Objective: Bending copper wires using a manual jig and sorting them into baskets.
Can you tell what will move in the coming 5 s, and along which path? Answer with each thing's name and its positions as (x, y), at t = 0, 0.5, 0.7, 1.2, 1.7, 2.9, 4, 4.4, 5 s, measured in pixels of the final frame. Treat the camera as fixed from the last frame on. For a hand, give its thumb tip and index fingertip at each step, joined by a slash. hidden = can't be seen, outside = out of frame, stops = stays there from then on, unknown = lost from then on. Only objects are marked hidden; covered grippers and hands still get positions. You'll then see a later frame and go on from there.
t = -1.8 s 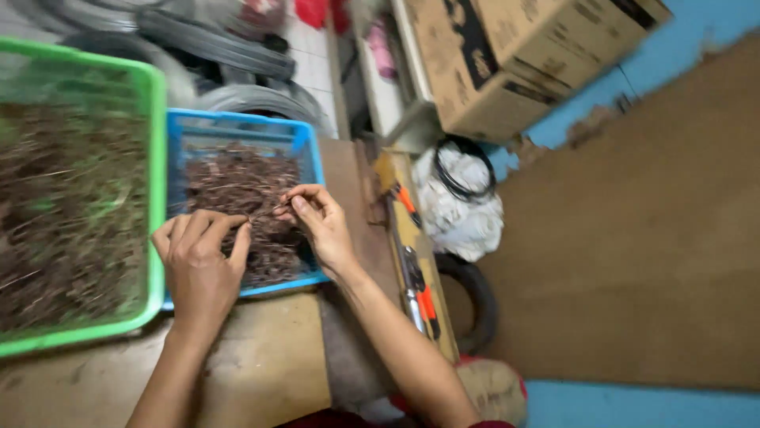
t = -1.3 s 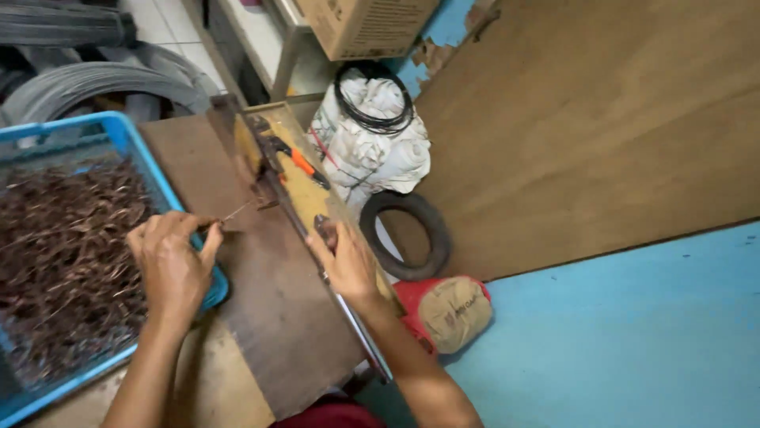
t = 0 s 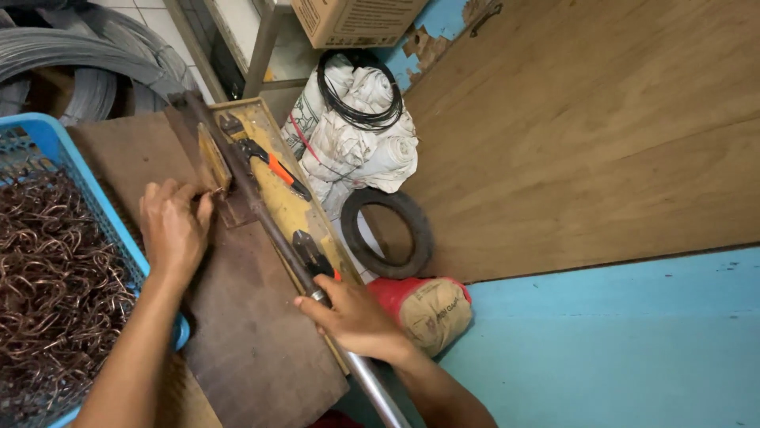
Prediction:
metal jig lever with steel pipe handle: (302, 272) (296, 283) (297, 285) (295, 285) (295, 284) (292, 286) (285, 294) (304, 287) (300, 306)
copper wire piece: (221, 189) (221, 180) (220, 183) (221, 181) (219, 179) (219, 181) hidden hidden (178, 265)
left hand: (206, 199)/(201, 190) (207, 188)/(202, 180) (207, 189)/(203, 183) (209, 187)/(205, 182) (206, 185)/(203, 181) (208, 181)/(204, 173) (194, 186)/(191, 180) (212, 209)/(215, 218) (165, 289)/(155, 284)
right hand: (301, 303)/(314, 313) (296, 311)/(308, 309) (297, 311)/(314, 308) (293, 310)/(309, 315) (294, 311)/(308, 299) (288, 310)/(307, 302) (281, 321)/(291, 319) (297, 323)/(323, 332) (296, 336)/(311, 334)

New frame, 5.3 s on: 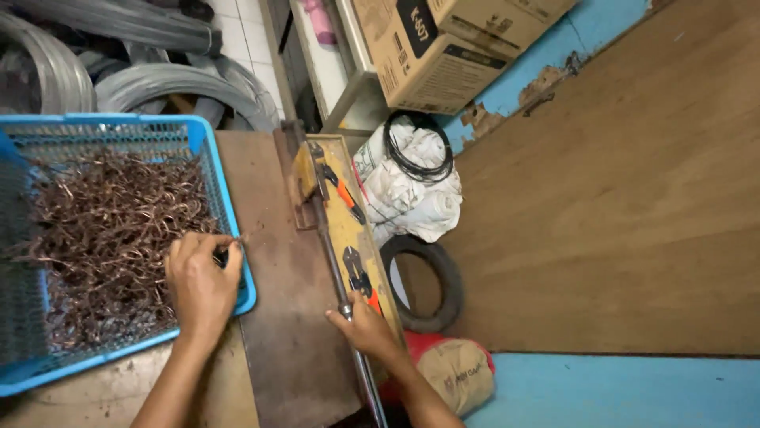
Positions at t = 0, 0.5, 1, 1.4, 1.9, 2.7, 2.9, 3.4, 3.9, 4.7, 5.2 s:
metal jig lever with steel pipe handle: (341, 291) (340, 295) (340, 295) (340, 295) (340, 295) (340, 295) (340, 295) (340, 295) (360, 287) (377, 271) (375, 272)
copper wire piece: (246, 239) (235, 259) hidden hidden hidden hidden hidden hidden hidden hidden hidden
copper wire piece: hidden hidden hidden hidden hidden outside (76, 288) (270, 253) (313, 222) (327, 199) (327, 190)
left hand: (235, 248)/(227, 246) (213, 277)/(209, 272) (15, 311)/(0, 297) outside outside outside (59, 307)/(56, 298) (241, 269)/(240, 265) (290, 229)/(284, 220) (314, 200)/(310, 195) (315, 192)/(313, 189)
right hand: (332, 315)/(349, 302) (242, 267)/(239, 253) (159, 198)/(181, 160) outside outside outside (96, 283)/(96, 276) (312, 281)/(321, 254) (359, 313)/(363, 309) (378, 307)/(383, 305) (377, 304)/(382, 302)

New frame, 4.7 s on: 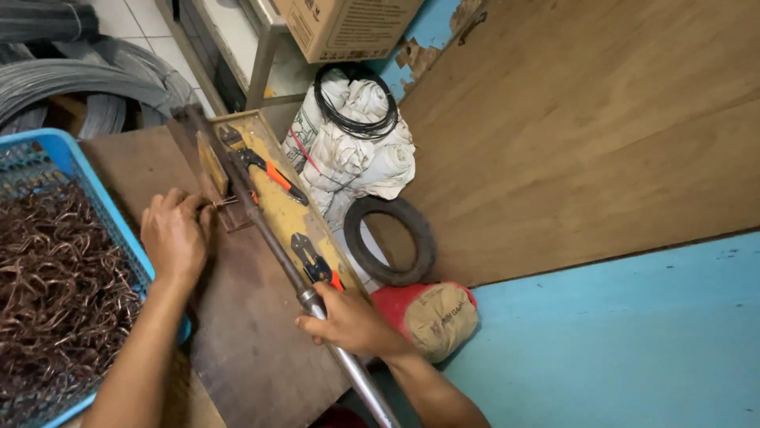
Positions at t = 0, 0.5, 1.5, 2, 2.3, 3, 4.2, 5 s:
copper wire piece: (223, 202) (220, 191) (227, 180) (226, 181) (224, 183) (227, 183) (221, 184) hidden
left hand: (206, 209)/(201, 203) (205, 198)/(203, 195) (204, 192)/(205, 187) (203, 191)/(201, 187) (203, 191)/(203, 188) (209, 193)/(208, 193) (208, 183)/(206, 182) (204, 193)/(199, 196)
right hand: (301, 324)/(309, 317) (300, 321)/(308, 313) (290, 309)/(306, 301) (275, 289)/(280, 297) (274, 286)/(283, 297) (282, 286)/(283, 297) (281, 284)/(293, 290) (286, 291)/(300, 293)

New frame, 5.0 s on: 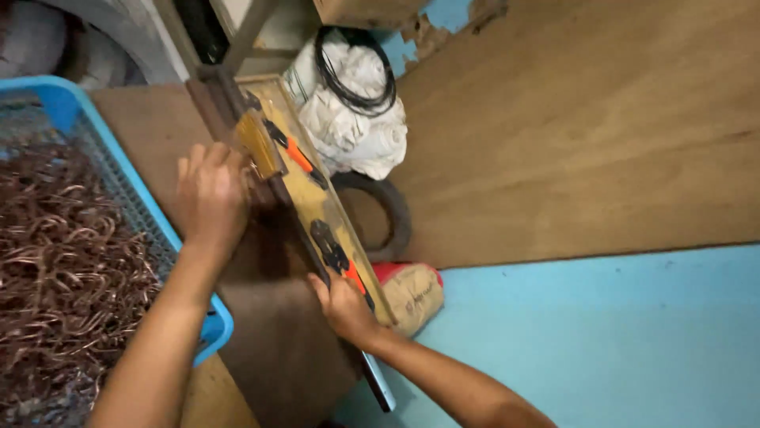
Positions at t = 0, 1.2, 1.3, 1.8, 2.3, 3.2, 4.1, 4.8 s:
metal jig lever with steel pipe handle: (318, 269) (340, 279) (336, 280) (334, 295) (342, 324) stops
copper wire piece: hidden (253, 245) (242, 253) (224, 293) (175, 365) hidden hidden hidden
left hand: (249, 168)/(243, 171) (233, 259)/(217, 259) (222, 272)/(206, 272) (207, 319)/(202, 316) (151, 397)/(141, 387) outside outside outside
right hand: (314, 276)/(322, 277) (330, 291)/(343, 308) (326, 294)/(331, 305) (324, 299)/(335, 285) (200, 358)/(186, 336) (19, 360)/(2, 319) outside outside

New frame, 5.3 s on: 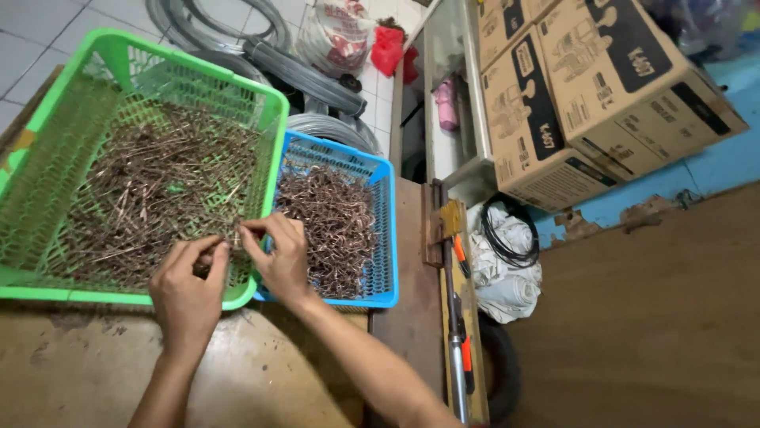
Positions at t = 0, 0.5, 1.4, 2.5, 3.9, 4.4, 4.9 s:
metal jig lever with steel pipe handle: (454, 321) (454, 321) (454, 321) (487, 313) (468, 317) (456, 321) (457, 321)
copper wire piece: (232, 234) (324, 254) (446, 277) (443, 244) (445, 230) (448, 232) hidden
left hand: (221, 252)/(216, 240) (316, 261)/(310, 252) (436, 286)/(435, 279) (434, 244)/(427, 239) (439, 229)/(437, 226) (442, 230)/(441, 224) (449, 228)/(445, 225)
right hand: (242, 230)/(244, 227) (328, 269)/(330, 262) (455, 283)/(449, 275) (483, 327)/(477, 331) (465, 326)/(458, 332) (454, 329)/(463, 340) (455, 328)/(464, 335)

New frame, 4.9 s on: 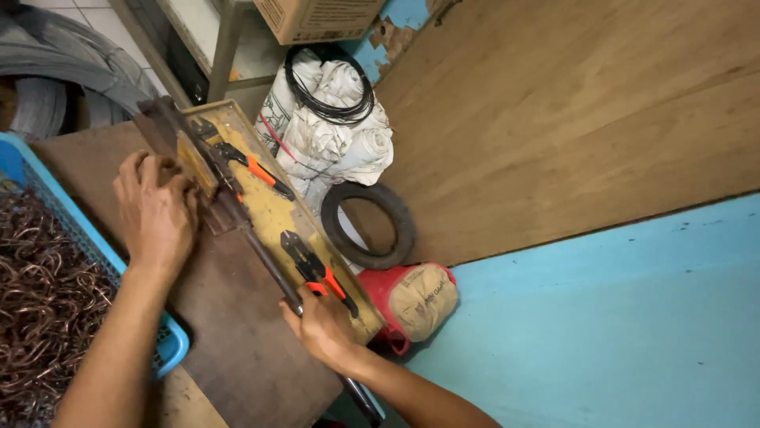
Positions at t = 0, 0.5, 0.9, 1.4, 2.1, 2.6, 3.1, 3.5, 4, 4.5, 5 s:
metal jig lever with steel pipe handle: (286, 289) (286, 289) (287, 292) (301, 284) (298, 300) (298, 310) stops
copper wire piece: hidden hidden hidden (221, 227) (162, 301) (170, 341) hidden hidden hidden hidden hidden
left hand: (192, 187)/(186, 183) (190, 188)/(181, 173) (194, 200)/(188, 189) (210, 228)/(203, 224) (148, 327)/(147, 323) (153, 368)/(146, 359) outside outside outside outside outside
right hand: (285, 304)/(302, 301) (286, 313)/(302, 291) (286, 311)/(297, 304) (297, 308)/(315, 313) (303, 328)/(316, 319) (194, 337)/(179, 317) (44, 307)/(52, 258) outside outside outside outside

